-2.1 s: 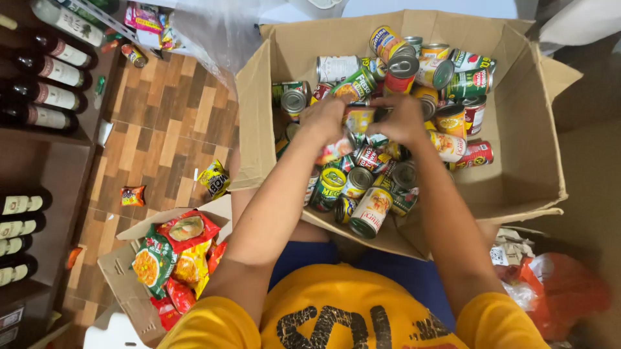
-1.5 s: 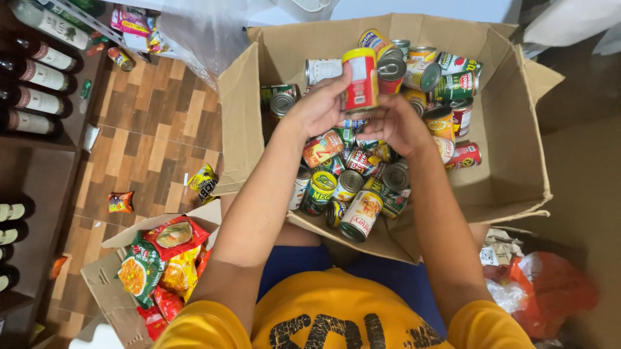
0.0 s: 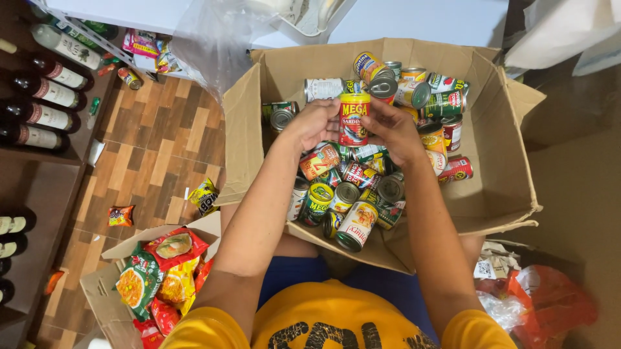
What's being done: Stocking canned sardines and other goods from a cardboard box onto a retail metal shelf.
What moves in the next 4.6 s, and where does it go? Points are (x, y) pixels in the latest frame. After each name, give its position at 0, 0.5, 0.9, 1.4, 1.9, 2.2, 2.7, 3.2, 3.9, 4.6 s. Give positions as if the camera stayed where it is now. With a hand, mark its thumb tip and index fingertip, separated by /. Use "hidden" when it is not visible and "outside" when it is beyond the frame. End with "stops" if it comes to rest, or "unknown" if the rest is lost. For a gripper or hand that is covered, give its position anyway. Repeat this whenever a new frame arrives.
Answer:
red Mega sardines can: (353, 119) (348, 115) (355, 108) (351, 113) (358, 106) (355, 111) (355, 111) (355, 89) outside outside
left hand: (339, 99)/(350, 109) (342, 92)/(352, 108) (344, 112)/(349, 102) (350, 113)/(345, 106) (347, 115)/(348, 104) (349, 116)/(347, 106) (350, 121)/(353, 109) (354, 101)/(357, 94) outside outside
right hand: (364, 119)/(365, 99) (363, 116)/(357, 104) (368, 115)/(363, 102) (364, 117)/(361, 101) (373, 108)/(362, 103) (364, 118)/(358, 101) (363, 121)/(361, 102) (358, 101)/(360, 77) outside outside

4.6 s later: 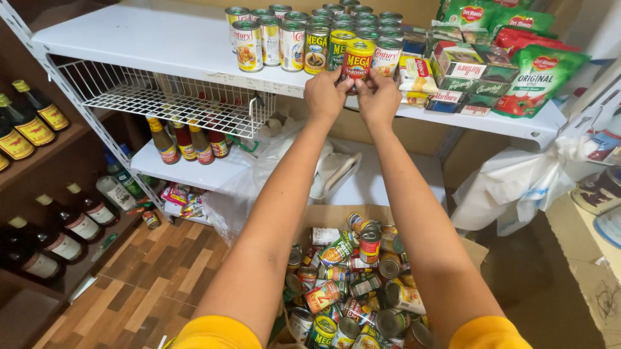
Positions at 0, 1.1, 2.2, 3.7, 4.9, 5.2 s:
orange and red labeled can: (322, 296) (322, 296) (322, 296) hidden (323, 253) (324, 254)
green Fresca tuna can: (337, 251) (337, 251) (337, 251) (337, 251) (346, 262) (341, 263)
left hand: (351, 82)/(341, 66) (352, 74)/(346, 71) (344, 85)/(350, 66) (329, 322)/(343, 289) (318, 285)/(317, 275) (317, 281)/(316, 273)
right hand: (358, 83)/(372, 71) (362, 76)/(363, 72) (356, 85)/(365, 59) (367, 322)/(351, 302) (347, 280)/(345, 268) (343, 287)/(342, 275)

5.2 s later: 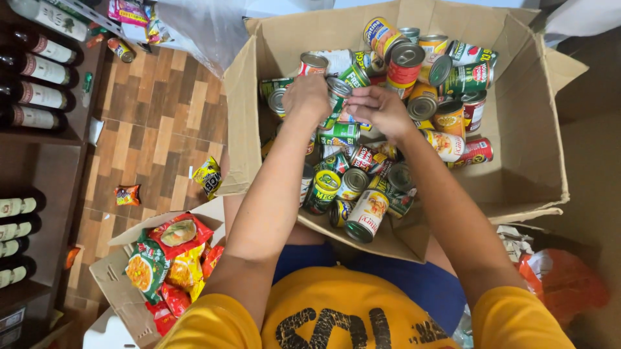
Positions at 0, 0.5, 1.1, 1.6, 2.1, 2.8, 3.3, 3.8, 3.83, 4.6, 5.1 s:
green Mega sardines can: (323, 190) hidden hidden (334, 125) (326, 142) (326, 147) (325, 107) (320, 112) (324, 104) (360, 75) (368, 72)
green Mega sardines can: (340, 134) (340, 134) (340, 134) (354, 86) (344, 22) stops
orange and red labeled can: (311, 70) (295, 56) stops
green Fresca tuna can: (351, 80) (351, 80) (351, 80) (351, 78) (351, 77) (348, 77) (339, 73) stops
left hand: (319, 107)/(317, 96) (339, 188)/(329, 166) (351, 167)/(350, 137) (342, 112)/(339, 77) (336, 59)/(333, 59) (340, 68)/(338, 59) (331, 51)/(330, 63) (300, 28)/(316, 43) (300, 28)/(314, 42) (350, 67)/(359, 69) (350, 59)/(354, 59)
right hand: (353, 110)/(353, 94) (365, 176)/(355, 136) (355, 193)/(362, 164) (358, 130)/(368, 105) (359, 104)/(363, 93) (348, 165)/(318, 131) (359, 93)/(361, 77) (327, 127)/(314, 102) (328, 119)/(323, 92) (378, 75)/(378, 49) (375, 64)/(366, 58)

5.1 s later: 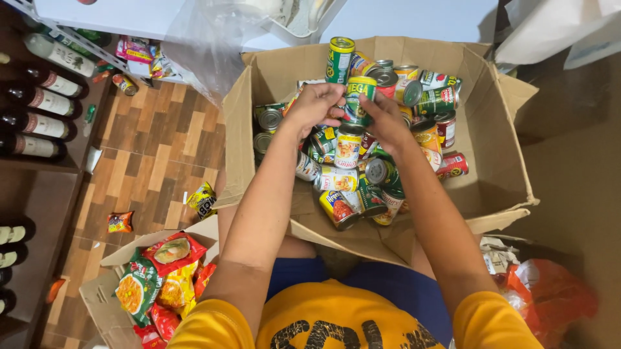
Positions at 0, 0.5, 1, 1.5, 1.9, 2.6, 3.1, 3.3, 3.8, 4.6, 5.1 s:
green Mega sardines can: (358, 102) (351, 103) (347, 106) (347, 106) (357, 75) outside outside outside outside outside outside
left hand: (342, 91)/(345, 91) (344, 98)/(346, 91) (333, 105)/(342, 89) (339, 115)/(345, 88) (352, 85)/(348, 52) outside outside outside outside outside outside
right hand: (364, 95)/(356, 90) (362, 98)/(354, 93) (357, 107)/(357, 96) (353, 112)/(353, 96) (360, 84)/(371, 54) outside outside outside outside outside outside

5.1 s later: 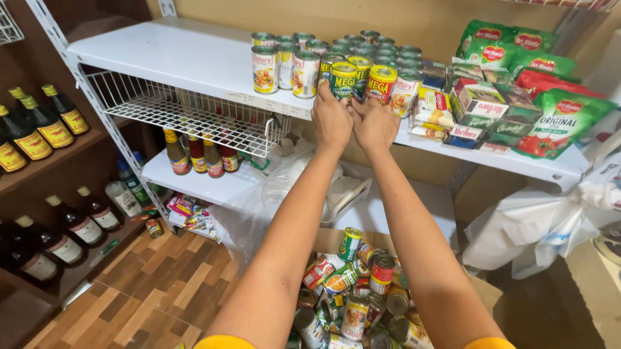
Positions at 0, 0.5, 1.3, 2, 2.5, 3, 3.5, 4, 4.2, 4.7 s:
green Mega sardines can: (349, 243) (349, 243) (349, 243) (349, 243) (359, 245) (371, 262) (389, 304) (403, 299) (408, 298) (395, 295)
left hand: (346, 101)/(324, 80) (339, 90)/(319, 79) (340, 181)/(333, 156) (341, 277)/(339, 261) (338, 271)/(333, 262) (340, 251)/(335, 238) (363, 267)/(371, 282) (369, 277)/(373, 279) (373, 277)/(381, 276) (375, 274)/(367, 275)
right hand: (349, 110)/(352, 102) (348, 115)/(346, 96) (368, 195)/(368, 173) (355, 277)/(357, 264) (341, 254)/(368, 246) (352, 265)/(372, 257) (374, 299)/(367, 292) (393, 287)/(380, 275) (394, 287)/(383, 272) (387, 287)/(378, 282)

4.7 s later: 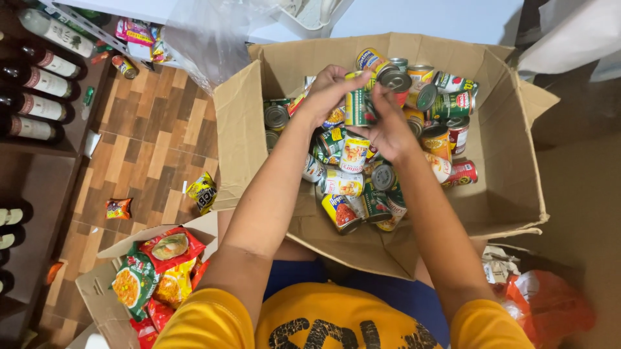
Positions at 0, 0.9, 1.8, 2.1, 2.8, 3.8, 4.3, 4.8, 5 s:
green Mega sardines can: (359, 100) (351, 104) (355, 99) (354, 104) (345, 10) hidden hidden hidden hidden
left hand: (363, 75)/(355, 78) (361, 79)/(366, 76) (358, 107)/(355, 101) (351, 106)/(350, 100) (354, 29)/(351, 16) outside outside outside outside
right hand: (378, 89)/(367, 85) (381, 87)/(358, 87) (377, 89)/(369, 88) (361, 103)/(357, 94) (367, 24)/outside outside outside outside outside

